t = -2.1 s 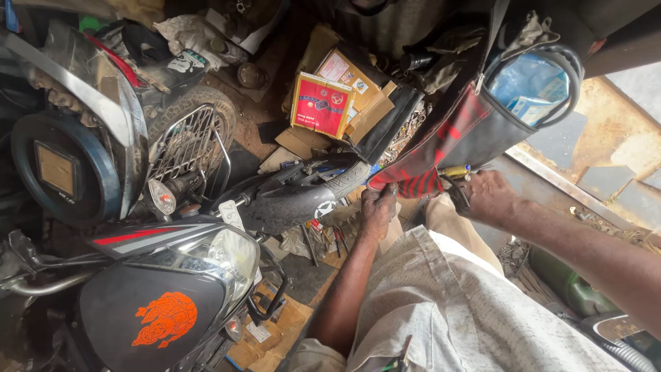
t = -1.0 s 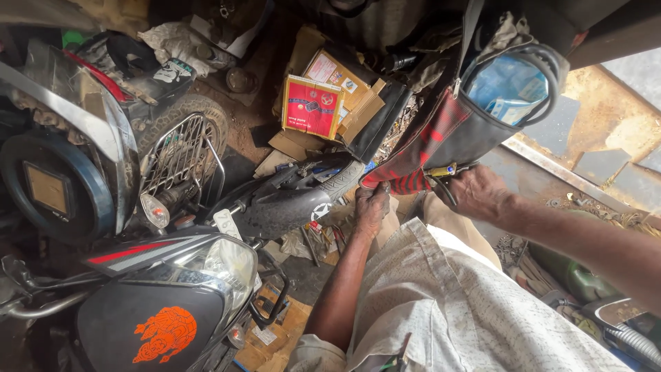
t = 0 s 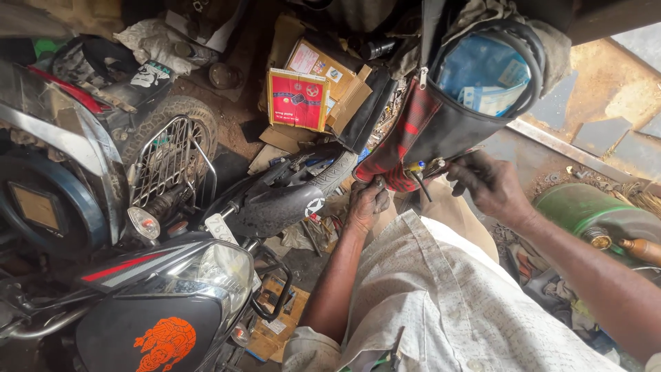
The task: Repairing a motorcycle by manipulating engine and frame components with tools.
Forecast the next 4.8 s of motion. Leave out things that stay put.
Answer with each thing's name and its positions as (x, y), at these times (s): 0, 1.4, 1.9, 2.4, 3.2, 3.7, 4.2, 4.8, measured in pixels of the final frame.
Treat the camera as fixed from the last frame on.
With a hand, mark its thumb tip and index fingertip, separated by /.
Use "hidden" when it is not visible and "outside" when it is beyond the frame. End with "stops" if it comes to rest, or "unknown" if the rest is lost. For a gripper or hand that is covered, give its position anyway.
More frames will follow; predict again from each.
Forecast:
red and black tool bag: (442, 119) (454, 118) (454, 114) (463, 115) (492, 113) (488, 114) (458, 118) (455, 118)
left hand: (382, 178)/(379, 182) (383, 177)/(384, 174) (376, 175)/(377, 174) (392, 173)/(393, 175) (448, 213)/(443, 194) (438, 223)/(431, 204) (404, 207)/(410, 197) (392, 191)/(395, 178)
right hand: (454, 171)/(454, 170) (439, 186)/(446, 191) (432, 196)/(438, 191) (432, 195)/(426, 180) (477, 198)/(477, 192) (501, 212)/(500, 205) (452, 202)/(447, 195) (420, 205)/(417, 185)

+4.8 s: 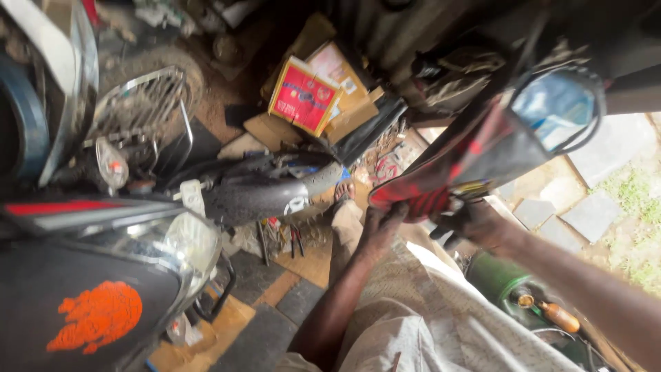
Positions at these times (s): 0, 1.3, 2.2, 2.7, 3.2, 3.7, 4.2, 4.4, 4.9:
red and black tool bag: (485, 150) (436, 136) (470, 116) (471, 139) (445, 126) (449, 114) (472, 96) stops
left hand: (408, 202)/(412, 191) (350, 172)/(368, 185) (403, 205)/(400, 183) (398, 200)/(394, 187) (401, 158)/(400, 159) (425, 122)/(422, 120) (418, 115)/(416, 116) (409, 108)/(408, 108) (421, 106)/(418, 103)
right hand: (432, 221)/(427, 204) (473, 170)/(464, 163) (498, 159)/(497, 145) (509, 143)/(508, 135) (410, 212)/(411, 209) (355, 198)/(354, 193) (359, 207)/(359, 198) (360, 203)/(362, 192) (464, 143)/(457, 137)

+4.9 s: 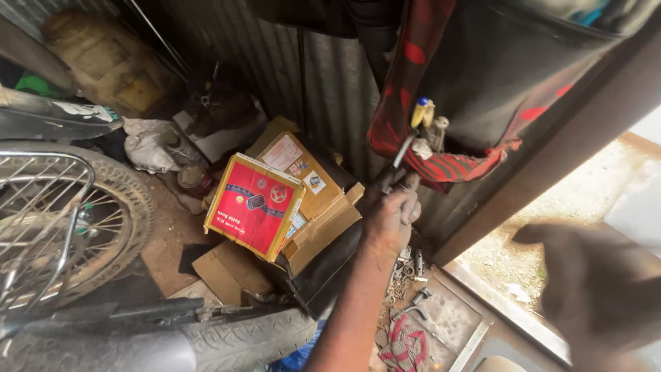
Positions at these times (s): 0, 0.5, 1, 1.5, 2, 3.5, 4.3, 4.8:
left hand: (412, 179)/(406, 176) (414, 273)/(434, 280) (613, 245)/outside unknown
right hand: (523, 239)/(503, 232) (489, 175)/(498, 145) outside unknown

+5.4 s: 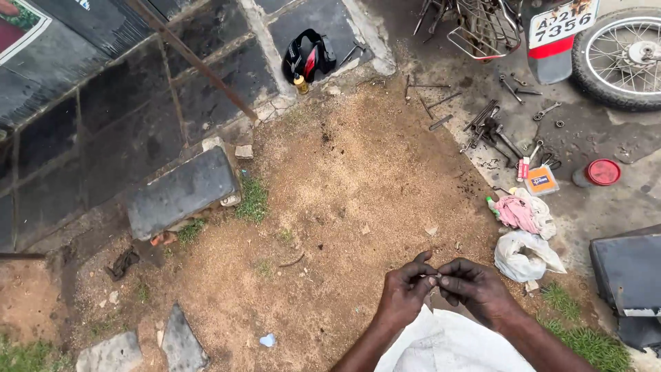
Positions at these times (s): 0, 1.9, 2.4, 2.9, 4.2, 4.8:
left hand: (435, 281)/(439, 277) outside (408, 0)/outside (416, 3)/outside (444, 22)/(447, 23) (455, 16)/(455, 10)

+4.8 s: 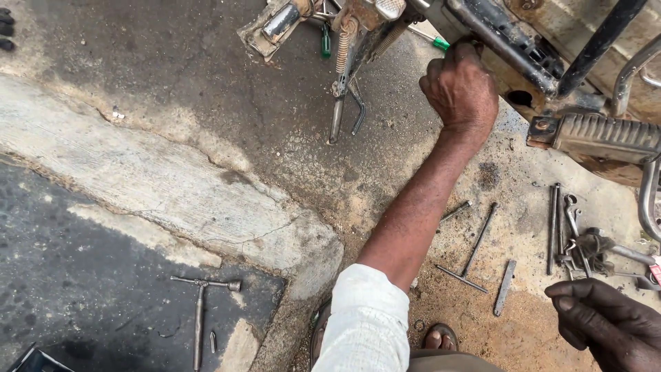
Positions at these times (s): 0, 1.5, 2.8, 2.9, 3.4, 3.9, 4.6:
left hand: (478, 66)/(471, 47) (468, 48)/(468, 49) (472, 48)/(476, 47) (476, 45)/(474, 44) (474, 43)/(471, 47) (474, 46)/(481, 47) (474, 35)/(479, 50)
right hand: (569, 304)/(556, 292) (553, 300)/(550, 292) (560, 302)/(558, 297) (555, 300)/(553, 293) (520, 268)/(519, 270) (554, 290)/(544, 284) (567, 302)/(559, 291)

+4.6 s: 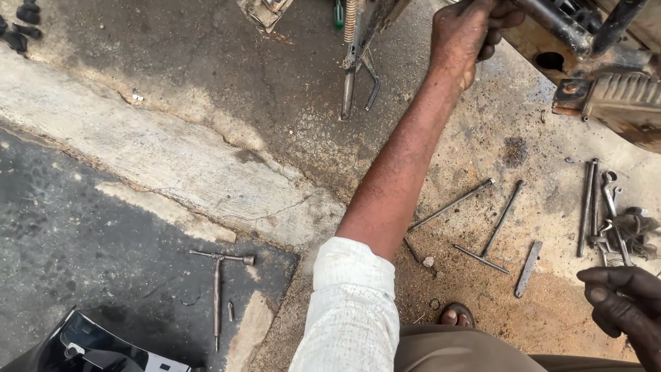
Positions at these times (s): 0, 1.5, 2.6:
small metal bolt: hidden (471, 206) (476, 177)
left hand: outside/(505, 11) (470, 222)/(466, 203) (429, 182)/(433, 167)
right hand: (597, 289)/(588, 278) (482, 221)/(465, 203) (493, 183)/(479, 174)

